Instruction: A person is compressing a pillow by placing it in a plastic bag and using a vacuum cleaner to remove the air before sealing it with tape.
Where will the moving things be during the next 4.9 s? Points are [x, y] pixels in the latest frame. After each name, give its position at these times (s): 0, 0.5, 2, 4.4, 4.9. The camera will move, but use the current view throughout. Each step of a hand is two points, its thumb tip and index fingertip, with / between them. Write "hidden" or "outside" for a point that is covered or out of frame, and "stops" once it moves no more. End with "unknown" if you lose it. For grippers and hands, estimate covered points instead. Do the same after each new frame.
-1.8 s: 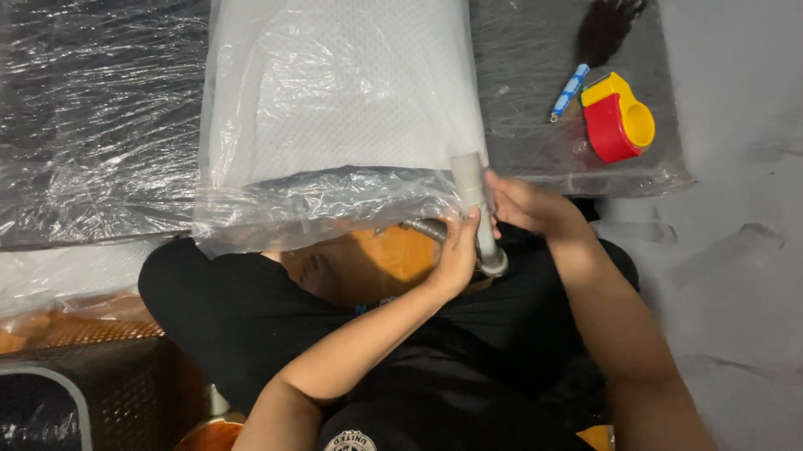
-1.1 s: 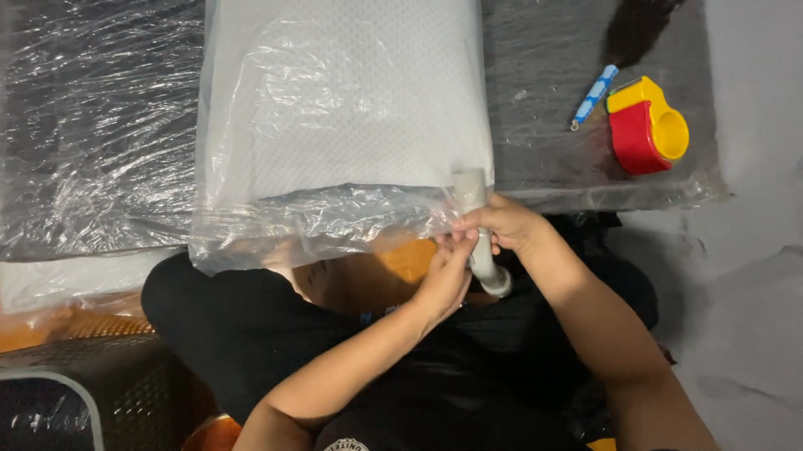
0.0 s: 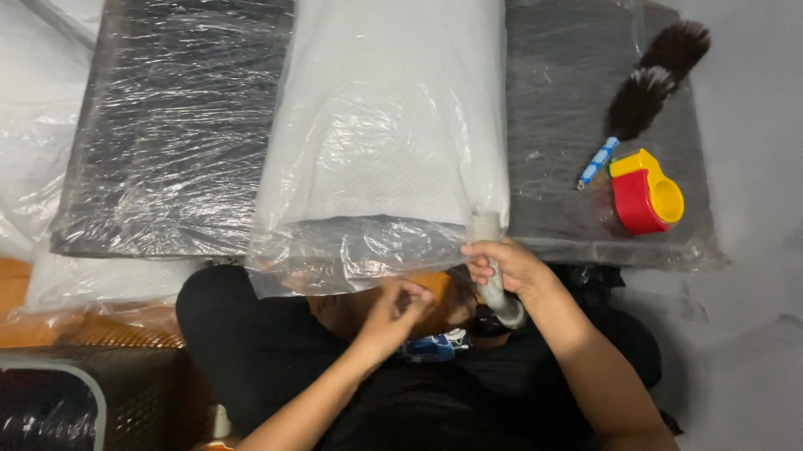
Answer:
grey vacuum hose nozzle: [488, 267] [492, 269] [492, 258] [494, 285] [494, 288]
left hand: [431, 295]/[423, 293] [279, 251]/[259, 260] outside unknown
right hand: [466, 250]/[476, 253] [469, 248]/[480, 250] [482, 223]/[488, 230] [473, 259]/[481, 258] [470, 263]/[483, 266]

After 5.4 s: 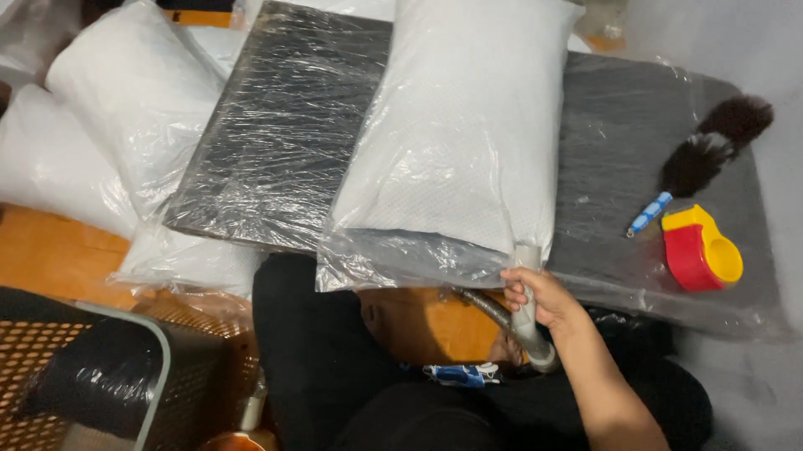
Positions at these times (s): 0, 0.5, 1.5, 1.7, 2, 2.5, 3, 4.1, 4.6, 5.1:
grey vacuum hose nozzle: [524, 301] [522, 300] [528, 288] [528, 287] [528, 286] [529, 286] [529, 287] [528, 286] [528, 285] [528, 277]
white pillow in clear plastic bag: [464, 119] [459, 124] [454, 118] [453, 119] [452, 121] [453, 123] [452, 124] stops
left hand: [211, 423]/[206, 418] [393, 187]/[349, 161] [509, 75]/[475, 40] [505, 76]/[471, 42] [501, 77]/[468, 43] [499, 81]/[465, 48] [497, 84]/[465, 53] stops

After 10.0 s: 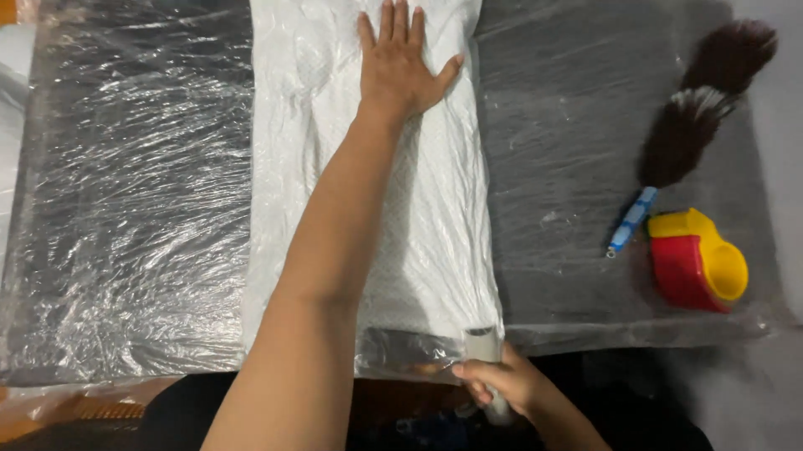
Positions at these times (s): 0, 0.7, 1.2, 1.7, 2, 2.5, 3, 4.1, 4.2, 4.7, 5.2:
white pillow in clear plastic bag: [366, 144] [371, 144] [372, 139] [365, 143] [364, 153] [366, 141] [361, 172] [352, 178] stops
left hand: [457, 57]/[413, 9] [461, 55]/[414, 18] [385, 38]/outside [428, 37]/outside [487, 51]/[447, 15] [456, 85]/[440, 33] [434, 227]/[401, 163] [429, 238]/[400, 175] stops
right hand: [461, 372]/[464, 369] [467, 374]/[462, 361] [465, 376]/[471, 381] [459, 370]/[457, 363] [465, 376]/[461, 362] [459, 360]/[465, 358] [459, 359]/[466, 362] [454, 354]/[462, 348] [454, 355]/[462, 350] stops

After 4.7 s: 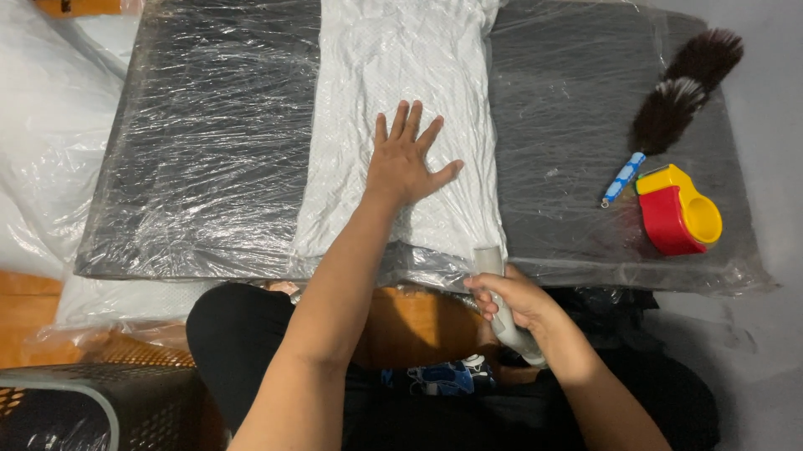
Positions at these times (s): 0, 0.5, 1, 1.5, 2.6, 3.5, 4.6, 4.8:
left hand: [460, 163]/[438, 122] [460, 163]/[438, 122] [459, 164]/[438, 123] [460, 165]/[438, 124] [462, 169]/[440, 128] [412, 102]/[377, 63] [386, 89]/[353, 64] [386, 89]/[353, 66]

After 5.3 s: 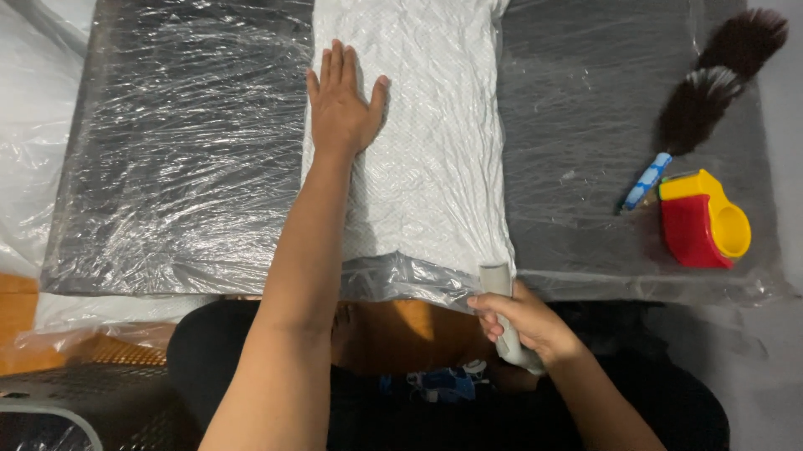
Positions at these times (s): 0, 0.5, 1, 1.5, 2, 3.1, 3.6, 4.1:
grey vacuum hose nozzle: [503, 316] [506, 312] [501, 314] [501, 315] [503, 317] [504, 323] [503, 329] [510, 348]
white pillow in clear plastic bag: [404, 110] [407, 112] [406, 110] [404, 114] [403, 117] [407, 113] [408, 111] [409, 140]
left hand: [382, 79]/[345, 51] [384, 77]/[348, 48] [386, 78]/[349, 40] [515, 142]/[487, 96] [508, 142]/[488, 96] [358, 96]/[305, 94] [353, 70]/[312, 77] [353, 109]/[308, 97]
right hand: [473, 305]/[474, 301] [475, 301]/[479, 304] [472, 303]/[476, 302] [472, 304]/[478, 310] [473, 303]/[481, 310] [473, 308]/[485, 311] [473, 313]/[474, 313] [480, 338]/[489, 343]

